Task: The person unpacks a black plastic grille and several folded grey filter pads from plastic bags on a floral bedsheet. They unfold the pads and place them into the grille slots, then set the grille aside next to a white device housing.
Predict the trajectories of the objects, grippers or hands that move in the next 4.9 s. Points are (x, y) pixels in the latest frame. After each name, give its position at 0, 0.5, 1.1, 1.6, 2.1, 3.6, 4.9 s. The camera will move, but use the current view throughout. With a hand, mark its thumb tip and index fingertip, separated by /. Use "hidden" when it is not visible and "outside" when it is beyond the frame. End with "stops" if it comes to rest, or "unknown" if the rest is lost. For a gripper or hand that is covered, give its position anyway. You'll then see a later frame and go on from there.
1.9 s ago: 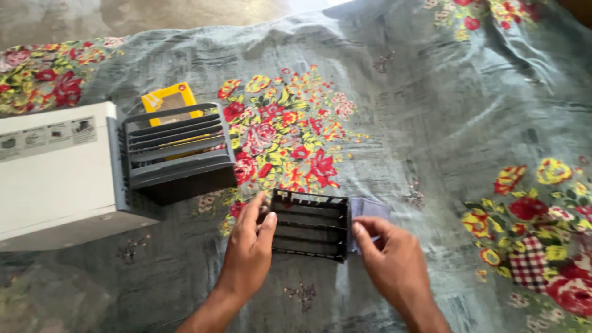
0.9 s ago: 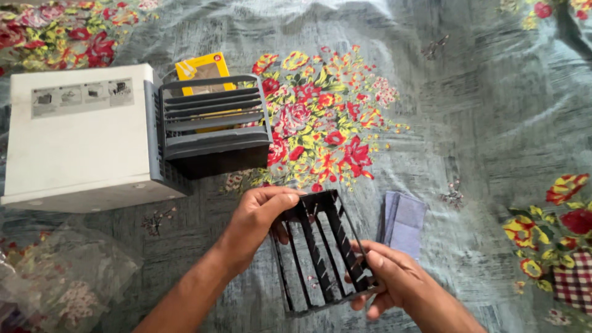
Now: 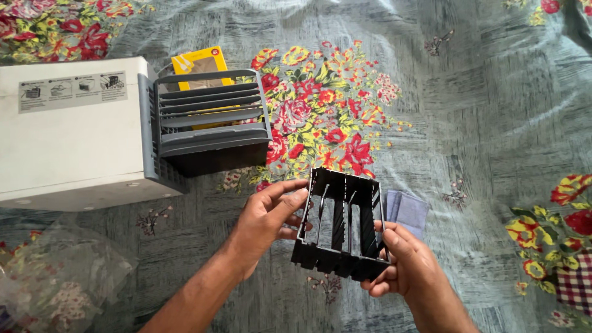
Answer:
black plastic grille: (340, 224) (337, 225) (319, 236) (313, 243) (341, 257) (345, 265) (353, 248)
left hand: (301, 194)/(309, 184) (301, 193)/(309, 185) (286, 195)/(299, 190) (284, 194)/(295, 196) (307, 212)/(309, 208) (313, 217)/(309, 210) (316, 208)/(315, 190)
right hand: (389, 231)/(366, 229) (382, 231)/(371, 226) (366, 258)/(360, 229) (356, 261)/(353, 233) (381, 230)/(357, 214) (369, 234)/(355, 216) (372, 226)/(371, 200)

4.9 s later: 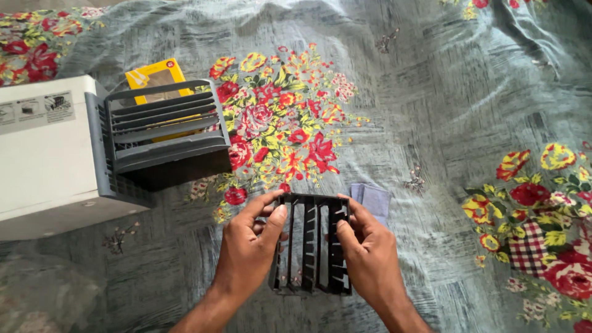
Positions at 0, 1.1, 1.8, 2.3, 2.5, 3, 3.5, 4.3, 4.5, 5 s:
black plastic grille: (312, 243) (299, 239) stops
grey filter pad: (376, 207) (376, 207) (376, 207) (384, 224) (381, 221) (327, 225) (318, 220) stops
left hand: (283, 209)/(283, 192) (277, 205)/(270, 184) (271, 202)/(267, 186) (271, 202)/(266, 185) (272, 201)/(266, 185) (298, 222)/(302, 212) (283, 221)/(289, 214) (289, 217)/(292, 196) (277, 231)/(294, 203) (286, 213)/(289, 226)
right hand: (339, 222)/(338, 198) (365, 211)/(381, 184) (363, 217)/(382, 187) (385, 198)/(389, 194) (397, 193)/(391, 181) (352, 220)/(359, 208) (354, 226)/(352, 221) (344, 224)/(345, 206) (352, 221)/(343, 211) (351, 218)/(345, 233)

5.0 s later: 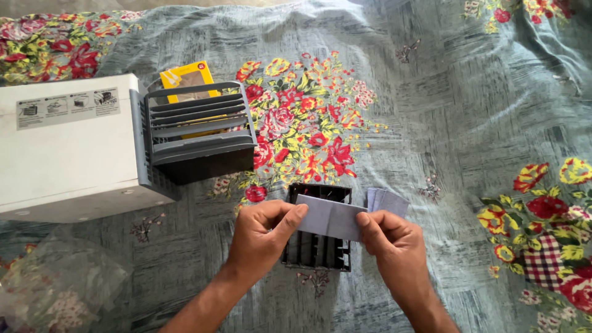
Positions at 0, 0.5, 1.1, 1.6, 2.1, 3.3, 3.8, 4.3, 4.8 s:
black plastic grille: (318, 236) (318, 236) (309, 243) (316, 247) (326, 248) (302, 236) (292, 239) (280, 243) (285, 243)
grey filter pad: (331, 218) (341, 196) (346, 191) (336, 204) (340, 202) (346, 208) (346, 211) stops
left hand: (302, 209)/(304, 222) (298, 206)/(292, 190) (287, 216)/(288, 196) (296, 222)/(292, 196) (303, 238)/(302, 195) (280, 213)/(303, 219) (271, 215)/(302, 225) (258, 214)/(296, 225) (263, 215)/(299, 222)
right hand: (363, 218)/(357, 232) (367, 217)/(363, 218) (368, 214)/(364, 212) (361, 222)/(356, 215) (368, 219)/(363, 210) (374, 223)/(375, 207) (378, 224)/(376, 208) (385, 226)/(373, 214) (384, 226)/(372, 213)

